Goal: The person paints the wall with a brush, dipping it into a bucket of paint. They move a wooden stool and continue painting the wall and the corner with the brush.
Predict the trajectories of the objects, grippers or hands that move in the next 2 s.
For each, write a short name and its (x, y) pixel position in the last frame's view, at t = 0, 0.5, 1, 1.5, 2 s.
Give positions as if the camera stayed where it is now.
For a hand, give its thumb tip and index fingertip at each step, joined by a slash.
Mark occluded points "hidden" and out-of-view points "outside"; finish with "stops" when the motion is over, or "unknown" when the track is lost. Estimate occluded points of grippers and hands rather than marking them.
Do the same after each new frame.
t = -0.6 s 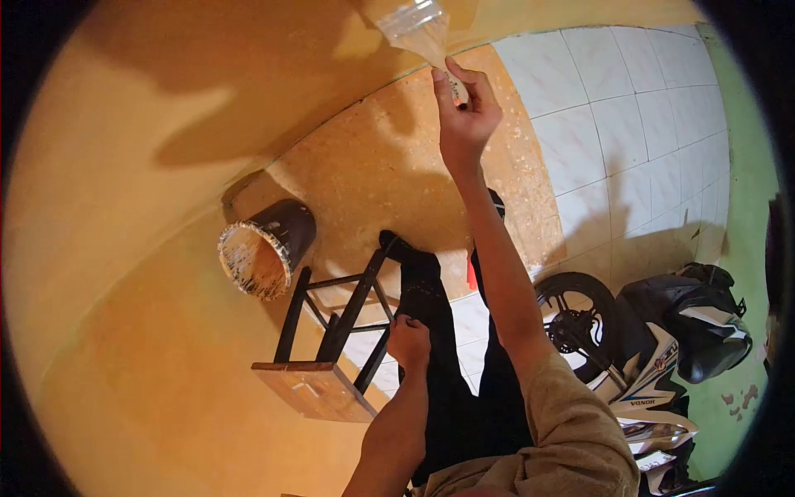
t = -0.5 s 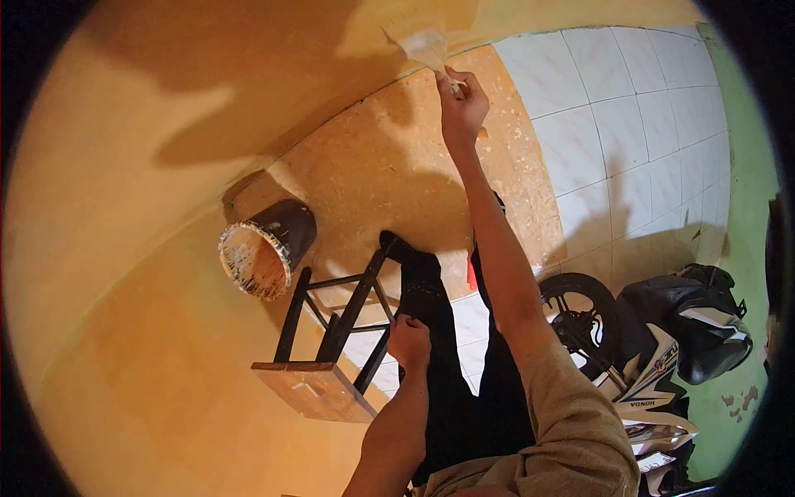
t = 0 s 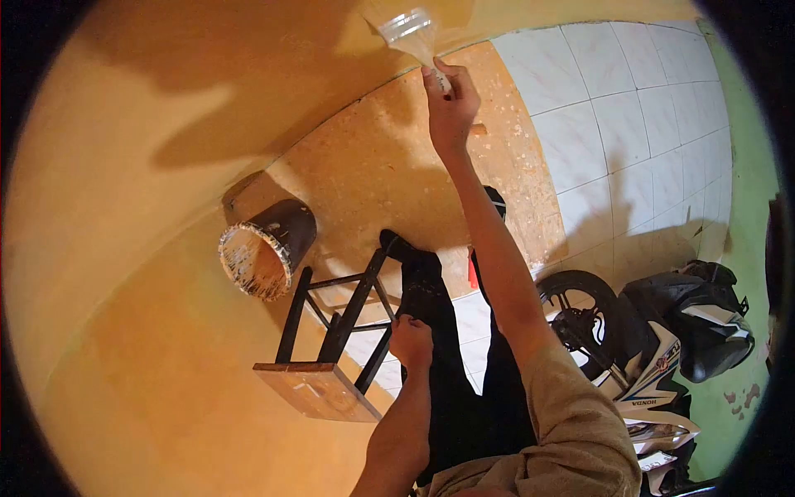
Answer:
paintbrush with pale handle: (416, 41) (471, 62) (462, 64) (469, 74) (474, 46)
left hand: (415, 322)/(411, 321) (476, 227)/(470, 223) (510, 264)/(502, 257) (509, 255)/(501, 248) (511, 239)/(504, 232)
right hand: (426, 73)/(434, 70) (469, 73)/(471, 75) (470, 76)/(469, 84) (480, 81)/(484, 91) (482, 62)/(482, 75)

